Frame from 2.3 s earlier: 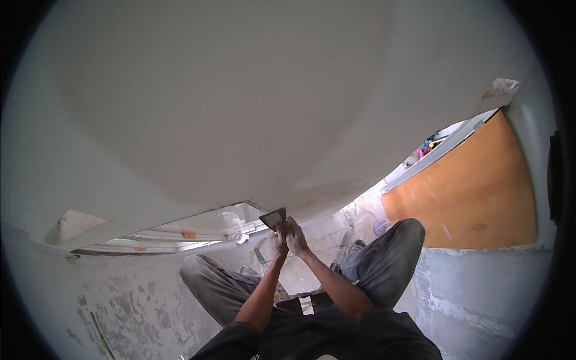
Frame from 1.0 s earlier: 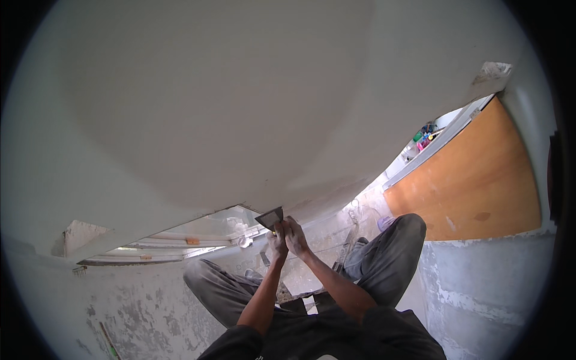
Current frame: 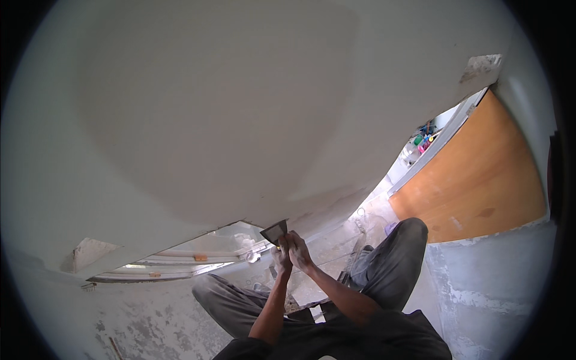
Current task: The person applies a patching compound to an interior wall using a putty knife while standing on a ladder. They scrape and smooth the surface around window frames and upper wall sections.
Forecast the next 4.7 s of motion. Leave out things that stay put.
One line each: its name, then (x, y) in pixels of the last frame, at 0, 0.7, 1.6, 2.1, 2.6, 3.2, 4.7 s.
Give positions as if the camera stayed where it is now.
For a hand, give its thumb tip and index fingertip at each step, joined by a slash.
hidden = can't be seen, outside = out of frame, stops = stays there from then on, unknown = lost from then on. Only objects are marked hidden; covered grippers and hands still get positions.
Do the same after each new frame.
right hand: (286, 237)/(286, 241) (288, 234)/(286, 240) (287, 236)/(281, 238) (286, 240)/(275, 247) (288, 240)/(279, 246) (297, 240)/(291, 245) (297, 237)/(294, 240)

